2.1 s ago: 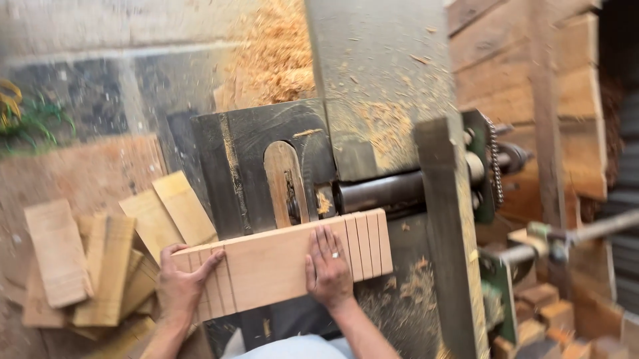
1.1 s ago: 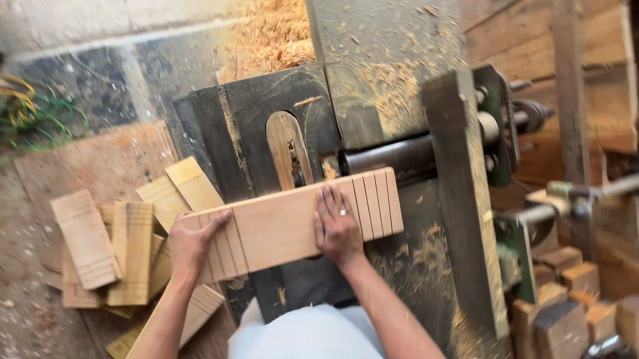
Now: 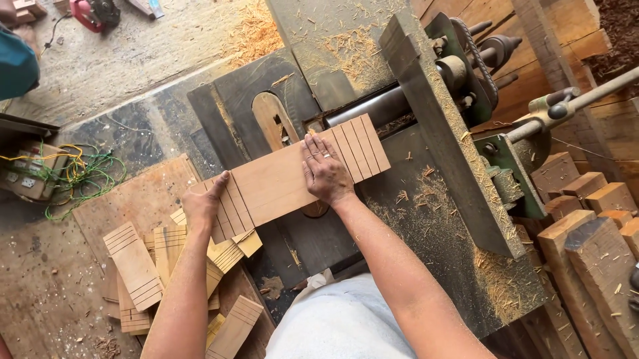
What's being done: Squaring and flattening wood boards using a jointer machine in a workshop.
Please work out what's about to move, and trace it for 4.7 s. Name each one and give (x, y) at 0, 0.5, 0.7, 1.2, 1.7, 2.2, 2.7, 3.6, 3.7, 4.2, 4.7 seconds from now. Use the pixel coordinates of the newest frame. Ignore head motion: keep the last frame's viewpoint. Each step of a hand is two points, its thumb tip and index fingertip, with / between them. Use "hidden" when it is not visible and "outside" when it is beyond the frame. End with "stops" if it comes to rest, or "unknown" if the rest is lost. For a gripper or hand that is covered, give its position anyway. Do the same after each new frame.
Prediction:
light wooden board with grooved ends: (284, 181) (282, 178) (283, 177) (289, 172) (288, 168) (286, 160) (285, 154) (283, 150) (281, 150) (280, 148) (276, 143)
left hand: (226, 178)/(211, 199) (227, 173)/(214, 196) (228, 172)/(215, 192) (226, 170)/(204, 187) (225, 167)/(213, 188) (223, 160)/(208, 182) (220, 157)/(207, 179) (219, 152)/(206, 174) (218, 154)/(201, 175) (217, 152)/(200, 177) (213, 149)/(201, 176)
right hand: (307, 162)/(305, 140) (307, 158)/(305, 137) (306, 157)/(304, 136) (306, 154)/(304, 133) (306, 151)/(302, 130) (303, 143)/(300, 122) (303, 139)/(299, 117) (302, 134)/(297, 110) (302, 134)/(296, 110) (300, 133)/(295, 107) (295, 128)/(289, 102)

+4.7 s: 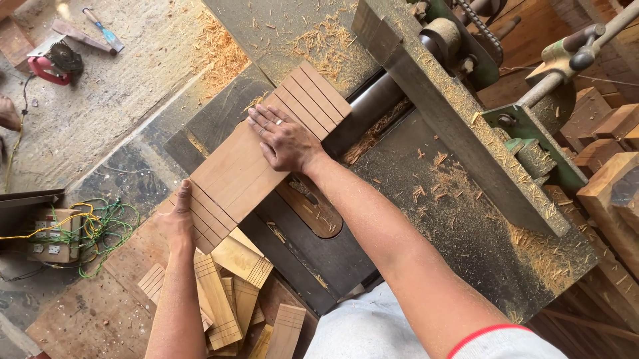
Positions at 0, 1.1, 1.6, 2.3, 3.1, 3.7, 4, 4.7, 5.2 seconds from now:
light wooden board with grooved ends: (252, 162) (304, 288) (307, 285) (325, 254) (329, 247) (326, 271) (329, 280) (317, 271) (302, 273)
left hand: (188, 184)/(187, 212) (254, 334)/(249, 328) (262, 332)/(255, 331) (369, 311)/(361, 316) (251, 247)/(226, 239) (252, 301)/(230, 297) (263, 335)/(254, 325) (236, 284)/(225, 288) (193, 296)/(146, 312)
right hand: (264, 143)/(250, 117) (305, 277)/(292, 264) (305, 275)/(293, 264) (315, 305)/(323, 254) (347, 291)/(322, 254) (358, 308)/(324, 284) (361, 308)/(321, 297) (343, 301)/(320, 268) (319, 287)/(315, 236)

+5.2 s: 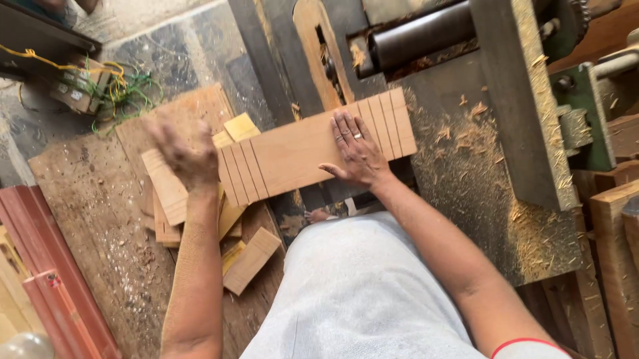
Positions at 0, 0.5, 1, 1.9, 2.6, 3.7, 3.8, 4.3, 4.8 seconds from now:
light wooden board with grooved ends: (310, 150) (311, 122) (308, 112) (301, 103) (299, 91) (298, 79) (299, 78) stops
left hand: (203, 126)/(156, 120) (234, 115)/(216, 127) (230, 100)/(219, 106) (237, 94)/(211, 102) (236, 83)/(210, 94) (231, 72)/(211, 82) (231, 72)/(213, 85) (228, 66)/(212, 81) (229, 66)/(207, 75)
right hand: (322, 169)/(335, 118) (318, 129)/(336, 83) (316, 118)/(332, 68) (310, 103)/(327, 51) (308, 91)/(326, 39) (305, 82)/(321, 28) (305, 81)/(320, 27) (305, 78)/(321, 27) (306, 74)/(321, 22)

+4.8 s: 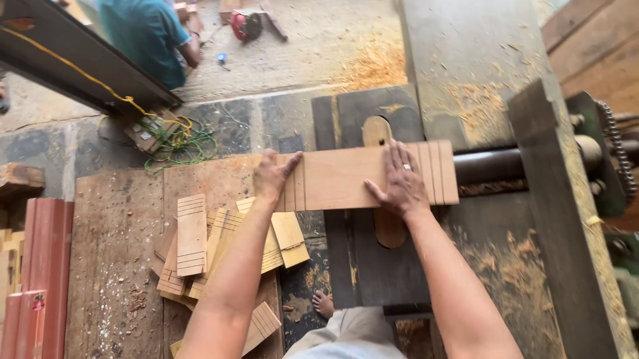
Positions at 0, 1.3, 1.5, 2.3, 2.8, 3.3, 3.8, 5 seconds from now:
light wooden board with grooved ends: (359, 177) (349, 162) (353, 160) (355, 155) (344, 165) (368, 242) (373, 214) (371, 203)
left hand: (301, 156)/(277, 157) (296, 144)/(270, 148) (294, 143)/(272, 150) (296, 142)/(273, 147) (284, 157)/(261, 163) (315, 226)/(287, 220) (318, 205)/(291, 198) (317, 189)/(291, 187)
right hand: (366, 180)/(391, 142) (360, 166)/(383, 127) (360, 164)/(382, 126) (361, 160)/(381, 121) (354, 168)/(374, 126) (389, 238)/(407, 207) (393, 214)/(410, 185) (378, 202)/(397, 172)

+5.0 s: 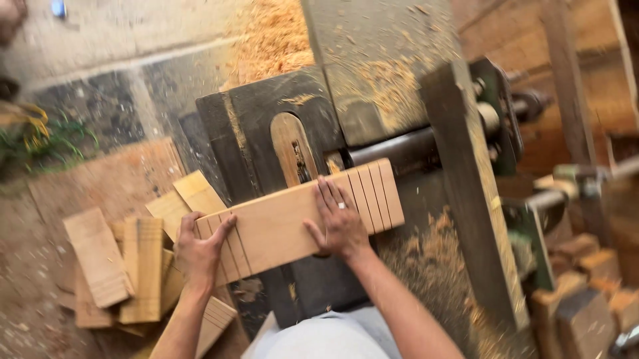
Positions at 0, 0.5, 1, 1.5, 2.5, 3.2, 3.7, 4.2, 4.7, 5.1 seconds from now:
light wooden board with grooved ends: (298, 221) (303, 220) (303, 214) (304, 212) (305, 202) (298, 179) (271, 225) (313, 279) (313, 248) (312, 238)
left hand: (234, 220)/(202, 218) (233, 221)/(200, 217) (230, 214)/(198, 212) (235, 211)/(206, 213) (233, 202)/(205, 204) (229, 185)/(199, 186) (205, 233)/(168, 232) (248, 276)/(215, 269) (252, 245)/(215, 232) (247, 240)/(216, 230)
right hand: (305, 221)/(320, 183) (308, 225)/(323, 185) (306, 220)/(322, 179) (308, 218)/(324, 175) (310, 212)/(326, 167) (304, 188)/(316, 140) (282, 239)/(295, 193) (322, 288)/(332, 251) (325, 254)/(335, 217) (325, 248)/(334, 210)

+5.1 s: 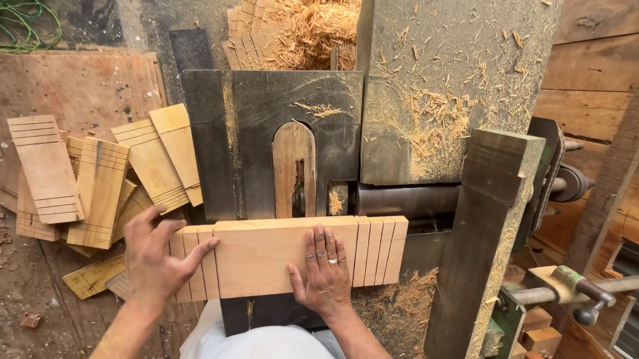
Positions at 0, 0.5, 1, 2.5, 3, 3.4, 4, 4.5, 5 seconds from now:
light wooden board with grooved ends: (284, 258) (274, 266) (269, 264) (271, 258) (278, 256) (279, 252) (279, 246) (283, 244) (282, 238)
left hand: (214, 246)/(180, 228) (214, 236)/(194, 233) (227, 237)/(188, 240) (224, 237)/(195, 229) (225, 234)/(193, 232) (225, 232)/(196, 222) (224, 229)/(193, 217) (227, 229)/(199, 208) (224, 221)/(196, 201)
right hand: (294, 268)/(313, 234) (281, 272)/(308, 237) (273, 276)/(301, 241) (270, 272)/(300, 231) (274, 271)/(303, 231) (276, 273)/(305, 233) (279, 270)/(308, 230) (284, 273)/(312, 232) (283, 267)/(311, 225)

